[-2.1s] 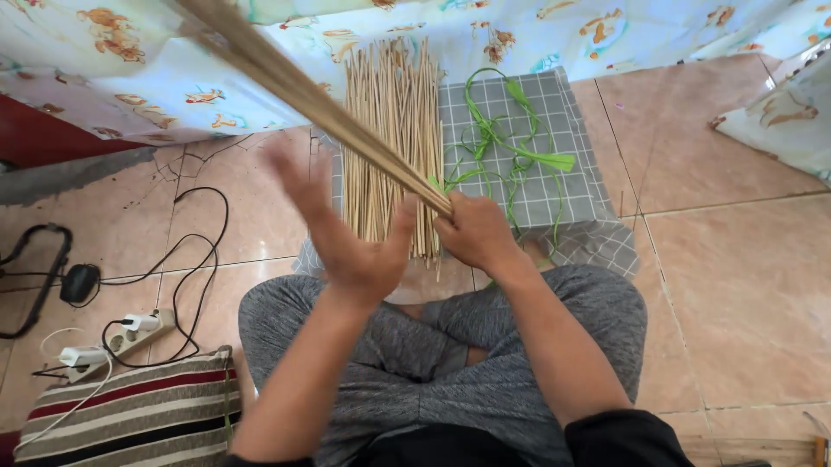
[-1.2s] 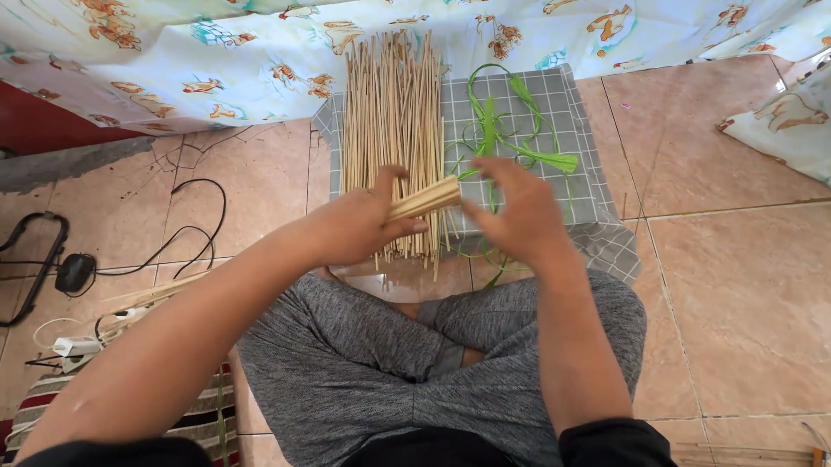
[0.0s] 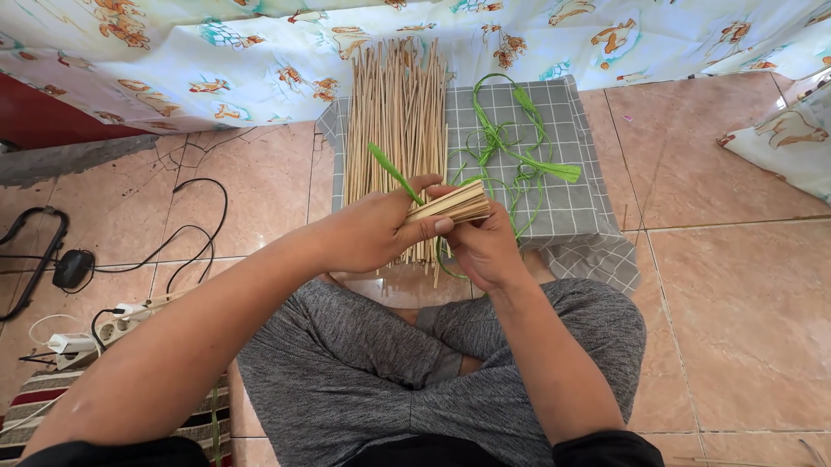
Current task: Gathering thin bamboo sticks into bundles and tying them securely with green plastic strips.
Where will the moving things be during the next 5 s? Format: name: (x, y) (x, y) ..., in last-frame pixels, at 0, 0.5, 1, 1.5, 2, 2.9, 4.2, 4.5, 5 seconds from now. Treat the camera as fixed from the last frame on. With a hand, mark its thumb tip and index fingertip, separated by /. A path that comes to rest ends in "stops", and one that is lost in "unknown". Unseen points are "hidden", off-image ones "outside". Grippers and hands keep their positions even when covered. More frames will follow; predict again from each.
bundle of thin bamboo sticks: (305, 263) (234, 243) (233, 275) (210, 254) (246, 285) (228, 277) (258, 255) (289, 285) (311, 299)
green plastic strip: (435, 221) (423, 218) (417, 265) (414, 267) (420, 237) (445, 284) (455, 275) (460, 300) (455, 268)
left hand: (442, 219)/(435, 187) (394, 188)/(379, 172) (409, 289)/(387, 267) (387, 283)/(368, 249) (406, 262)/(390, 251) (398, 314)/(389, 298) (422, 274)/(412, 275) (417, 280)/(409, 286) (419, 284)/(428, 246)
right hand: (436, 221)/(438, 192) (442, 236)/(430, 230) (414, 231)/(407, 228) (439, 287)/(436, 288) (429, 292)/(426, 287) (451, 252)/(451, 258) (463, 267)/(467, 259) (445, 247)/(440, 257) (450, 278)/(445, 277)

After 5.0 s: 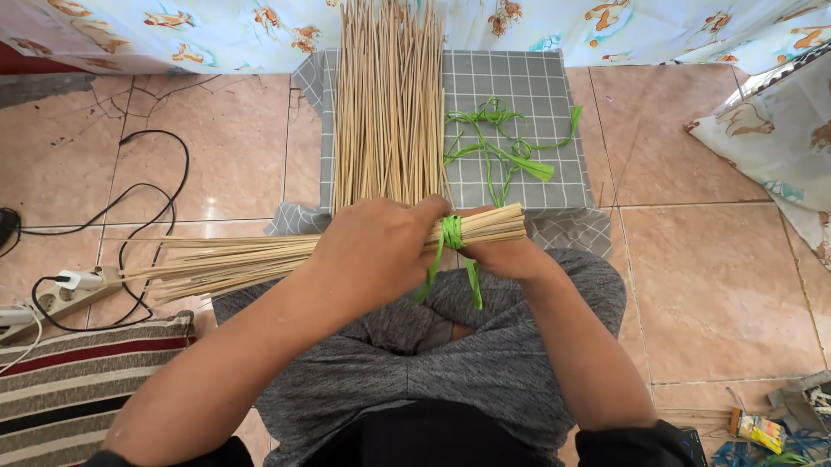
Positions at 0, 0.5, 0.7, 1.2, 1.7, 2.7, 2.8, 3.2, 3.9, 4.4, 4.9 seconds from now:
bundle of thin bamboo sticks: (312, 253) (304, 244) (300, 232) (306, 266) (327, 265) (331, 249) (332, 246) (336, 240) (300, 237) (292, 240) (273, 255)
green plastic strip: (451, 233) (449, 205) (455, 194) (446, 214) (448, 208) (451, 203) (450, 199) (454, 193) (482, 247) (436, 180) (466, 231)
left hand: (426, 243)/(435, 205) (424, 215)/(419, 202) (422, 192)/(414, 194) (432, 234)/(420, 229) (453, 227)/(432, 251) (452, 241)/(425, 246) (452, 238)/(426, 238) (449, 221)/(442, 211) (438, 239)/(445, 236) (409, 197)/(410, 190) (425, 232)/(427, 227)
right hand: (446, 242)/(441, 241) (456, 234)/(453, 221) (427, 245)/(457, 218) (457, 230)/(472, 232) (459, 232)/(470, 246) (454, 234)/(433, 240) (458, 232)/(439, 238) (467, 228)/(449, 249) (494, 200)/(482, 205) (451, 251)/(445, 241) (465, 201)/(458, 204)

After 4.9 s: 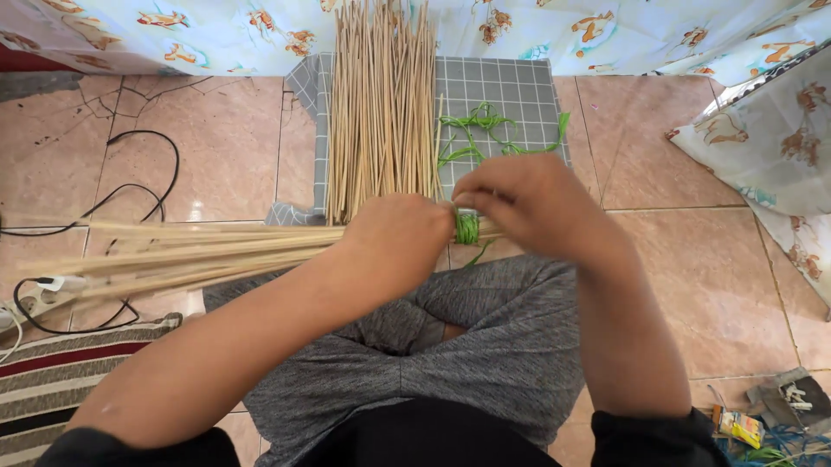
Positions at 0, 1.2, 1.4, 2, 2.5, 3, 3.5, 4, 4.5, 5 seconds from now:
bundle of thin bamboo sticks: (273, 249) (251, 222) (309, 246) (298, 286) (358, 301) (389, 283) (389, 287) (392, 278) (391, 242) (401, 241)
green plastic strip: (466, 228) (460, 266) (468, 232) (456, 319) (447, 217) (442, 195) (424, 182) (442, 178) (433, 134) (446, 151)
left hand: (425, 229)/(427, 225) (418, 265)/(416, 256) (440, 245)/(433, 238) (434, 336)/(413, 333) (434, 192)/(446, 218) (424, 163)/(419, 234) (431, 170)/(436, 181) (433, 187)/(439, 176) (425, 135)/(423, 123) (437, 157)/(436, 152)
right hand: (468, 198)/(461, 201) (479, 239)/(478, 238) (477, 237)/(466, 246) (470, 232)/(470, 247) (463, 240)/(462, 238) (470, 229)/(489, 174) (437, 178)/(433, 177) (455, 170)/(450, 172) (457, 128)/(456, 128) (452, 161)/(451, 157)

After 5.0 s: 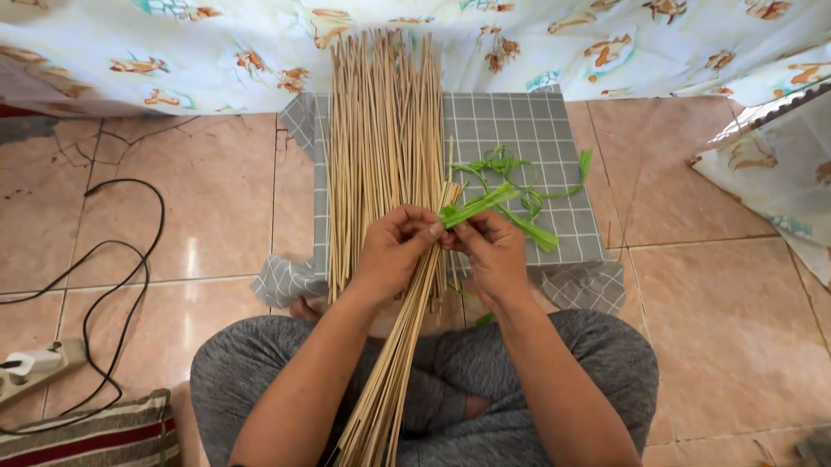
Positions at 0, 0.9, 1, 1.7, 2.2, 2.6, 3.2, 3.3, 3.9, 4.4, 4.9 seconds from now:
bundle of thin bamboo sticks: (406, 324) (400, 343) (403, 343) (403, 339) (401, 342) (394, 338) (393, 344) (396, 338) (611, 150) (639, 146) (583, 145)
green plastic strip: (452, 215) (446, 233) (442, 231) (447, 237) (447, 234) (436, 228) (440, 232) (451, 220) (661, 261) (611, 249) (578, 249)
left hand: (444, 228)/(442, 220) (444, 239)/(444, 229) (436, 241)/(446, 236) (437, 243)/(440, 266) (437, 236)/(440, 248) (418, 214)/(425, 225) (419, 224)/(425, 231) (419, 227)/(432, 229) (244, 233)/(243, 224) (289, 238)/(287, 223) (293, 237)/(290, 219)
right hand: (459, 223)/(457, 217) (457, 220)/(447, 219) (457, 217)/(446, 218) (439, 262)/(457, 233) (451, 252)/(452, 258) (472, 268)/(483, 284) (433, 269)/(417, 270) (436, 250)/(428, 257) (630, 252)/(639, 243) (628, 227)/(642, 215) (588, 225)/(597, 208)

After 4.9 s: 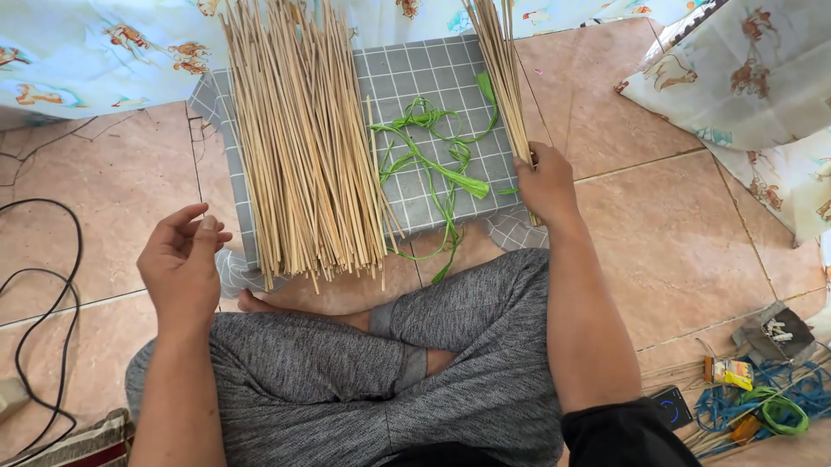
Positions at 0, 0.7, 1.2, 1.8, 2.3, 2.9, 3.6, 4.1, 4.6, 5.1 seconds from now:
bundle of thin bamboo sticks: (504, 84) (476, 83) (480, 91) (471, 91) (471, 93) (471, 96) (469, 101) (475, 104) stops
green plastic strip: (517, 191) hidden hidden hidden hidden (482, 197) (496, 198) (521, 190) stops
left hand: (211, 226)/(204, 208) (212, 222)/(211, 209) (217, 230)/(211, 216) (257, 208)/(225, 194) (279, 176)/(256, 183) (283, 173)/(268, 177) (285, 177)/(282, 188) (277, 177)/(270, 182) (293, 173)/(267, 176) (272, 167)/(276, 175)
right hand: (521, 165)/(528, 147) (496, 157)/(508, 139) (487, 157)/(506, 143) (482, 161)/(506, 139) (490, 155)/(506, 141) (489, 155)/(504, 142) (481, 167)/(495, 148) (465, 175)/(473, 159) (462, 180)/(468, 163) (458, 180)/(466, 165)

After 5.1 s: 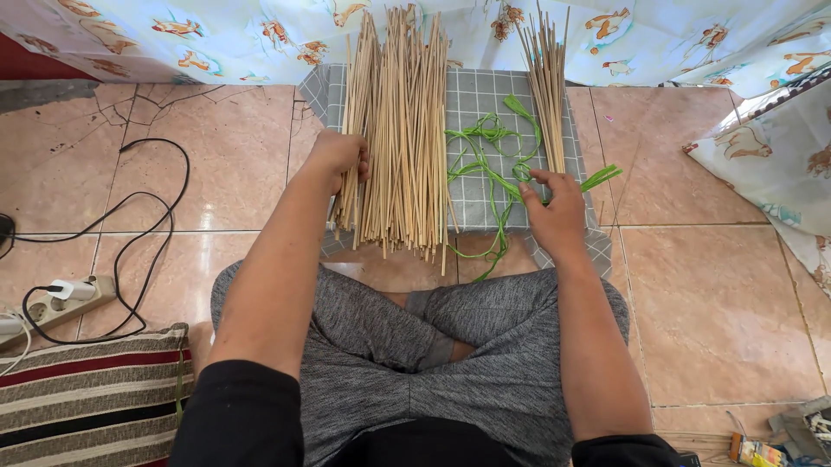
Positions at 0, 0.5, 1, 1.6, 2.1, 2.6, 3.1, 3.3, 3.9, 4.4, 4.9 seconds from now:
bundle of thin bamboo sticks: (356, 123) (359, 126) (360, 126) (344, 124) (333, 122) (515, 103) (554, 95) (554, 90) (568, 84) (544, 91) (542, 91)
left hand: (363, 144)/(364, 152) (363, 155)/(358, 163) (360, 158)/(355, 162) (356, 150)/(347, 152) (352, 138)/(351, 148) (504, 183)/(483, 160) (519, 176)/(518, 148) (511, 172)/(505, 156) (514, 165)/(509, 158) (508, 169)/(502, 171) (496, 166)/(491, 169)
right hand: (520, 188)/(530, 177) (519, 189)/(528, 178) (518, 191)/(526, 180) (515, 192)/(524, 181) (513, 192)/(523, 181) (478, 202)/(580, 40) (478, 129)/(489, 107) (476, 121)/(516, 77) (498, 104)/(519, 79) (488, 105)/(499, 88) (494, 100)/(496, 89)

